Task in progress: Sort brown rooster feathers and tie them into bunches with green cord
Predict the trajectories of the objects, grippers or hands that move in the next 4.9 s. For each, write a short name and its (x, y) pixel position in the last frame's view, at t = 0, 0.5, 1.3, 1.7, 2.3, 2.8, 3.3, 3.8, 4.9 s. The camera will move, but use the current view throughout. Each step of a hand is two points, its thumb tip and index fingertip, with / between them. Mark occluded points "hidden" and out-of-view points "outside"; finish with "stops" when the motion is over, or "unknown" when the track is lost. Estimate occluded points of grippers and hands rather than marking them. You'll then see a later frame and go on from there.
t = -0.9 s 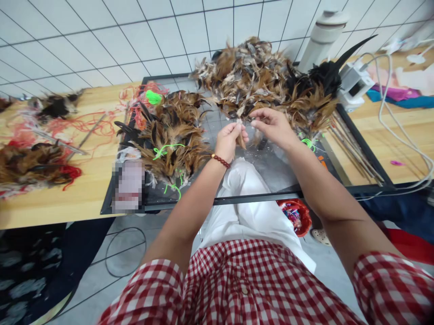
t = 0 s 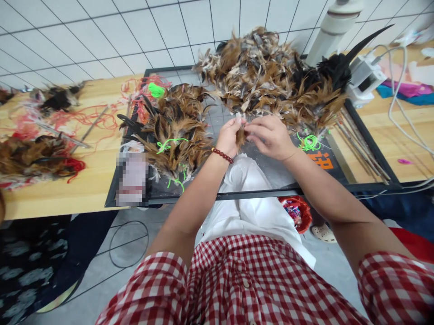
small bunch of brown feathers: (240, 132) (244, 130) (252, 130) (251, 130) (235, 124) (245, 130) (243, 128) (247, 132) (250, 133)
single light brown feather: (250, 134) (264, 116) hidden hidden hidden hidden hidden hidden hidden
left hand: (245, 110)/(244, 122) (251, 114)/(249, 126) (263, 122)/(255, 133) (265, 122)/(255, 134) (233, 107)/(237, 109) (250, 116)/(248, 118) (247, 114)/(245, 120) (253, 118)/(251, 124) (254, 117)/(252, 123)
right hand: (248, 134)/(245, 132) (271, 109)/(269, 115) (257, 118)/(255, 114) (256, 119)/(253, 120) (253, 135)/(256, 138) (255, 110)/(264, 122) (253, 118)/(257, 119) (249, 118)/(258, 115) (248, 122)/(261, 113)

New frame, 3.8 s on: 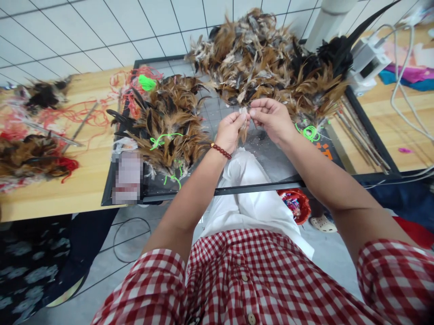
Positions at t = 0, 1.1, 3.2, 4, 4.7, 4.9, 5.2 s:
small bunch of brown feathers: (243, 125) (246, 126) (232, 122) (234, 119) (246, 127) (245, 125) (242, 126)
left hand: (249, 110)/(247, 116) (250, 108)/(248, 115) (234, 98)/(236, 108) (236, 101)/(238, 110) (259, 113)/(252, 122) (257, 113)/(251, 121) (250, 108)/(246, 116)
right hand: (245, 110)/(254, 106) (245, 114)/(257, 104) (260, 112)/(257, 107) (251, 108)/(249, 112) (252, 113)/(250, 117) (256, 105)/(253, 107) (252, 113)/(250, 112)

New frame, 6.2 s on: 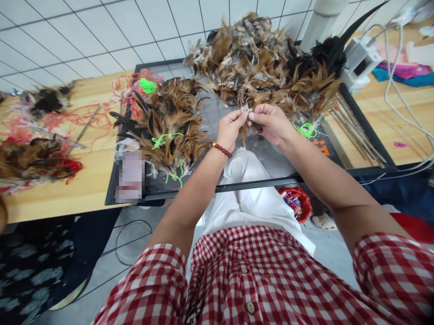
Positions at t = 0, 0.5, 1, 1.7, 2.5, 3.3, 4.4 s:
small bunch of brown feathers: (245, 125) (245, 120) (251, 127) (244, 122) (249, 124) (223, 113) (242, 116)
left hand: (251, 108)/(248, 115) (250, 106)/(248, 116) (263, 116)/(254, 126) (253, 107)/(248, 121) (258, 113)/(254, 122) (224, 95)/(227, 106) (247, 104)/(245, 117)
right hand: (243, 112)/(255, 115) (244, 112)/(251, 114) (250, 124)/(252, 118) (261, 98)/(267, 101) (249, 107)/(253, 110) (244, 121)/(245, 123) (255, 101)/(257, 100)

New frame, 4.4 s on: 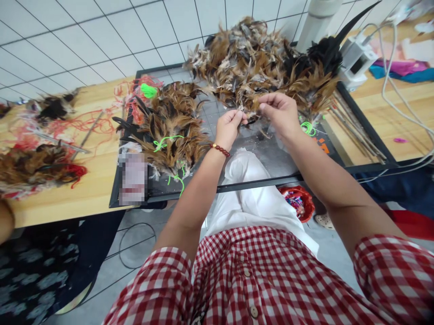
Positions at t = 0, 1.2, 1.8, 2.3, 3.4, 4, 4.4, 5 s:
small bunch of brown feathers: (241, 117) (245, 121) (246, 125) (243, 126) (220, 113) (212, 115) (239, 123) (237, 124)
left hand: (245, 105)/(244, 118) (252, 111)/(249, 119) (255, 111)/(250, 123) (252, 105)/(249, 120) (221, 93)/(226, 104) (209, 100)/(215, 106) (241, 108)/(241, 111) (239, 104)/(240, 112)
right hand: (254, 102)/(256, 101) (248, 117)/(246, 114) (247, 111)/(250, 113) (248, 115)/(239, 105) (240, 118)/(244, 116) (235, 120)/(231, 122) (243, 115)/(238, 118) (242, 118)/(241, 113)

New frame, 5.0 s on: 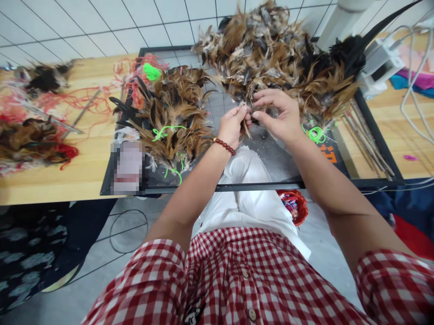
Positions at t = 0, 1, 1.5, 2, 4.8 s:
small bunch of brown feathers: (244, 121) (250, 123) (256, 116) (249, 121) (250, 112)
left hand: (250, 99)/(250, 109) (262, 108)/(257, 118) (263, 109)/(262, 109) (259, 100)/(257, 112) (256, 98)/(252, 111)
right hand: (252, 115)/(252, 109) (253, 107)/(258, 106) (265, 98)/(267, 106) (263, 99)/(253, 93) (257, 102)/(257, 105)

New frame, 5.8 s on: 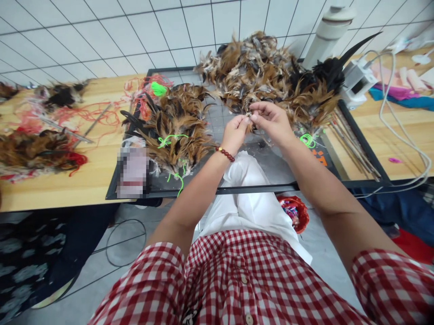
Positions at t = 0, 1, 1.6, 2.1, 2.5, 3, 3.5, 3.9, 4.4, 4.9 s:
small bunch of brown feathers: (248, 123) (239, 121) (245, 123) (243, 125) (243, 122) (247, 124) (236, 124) (228, 118) (227, 118) (231, 120)
left hand: (255, 113)/(249, 125) (243, 108)/(243, 116) (247, 113)/(247, 120) (243, 119)/(244, 125) (249, 114)/(245, 124) (255, 116)/(250, 127) (246, 105)/(242, 119) (230, 97)/(232, 114) (228, 98)/(230, 114) (234, 104)/(235, 116)
right hand: (250, 118)/(248, 111) (269, 148)/(269, 140) (263, 133)/(260, 137) (244, 123)/(244, 117) (243, 115)/(248, 118) (250, 112)/(247, 114) (251, 108)/(254, 113) (253, 127)/(252, 127) (255, 117)/(252, 114) (252, 124)/(248, 125)

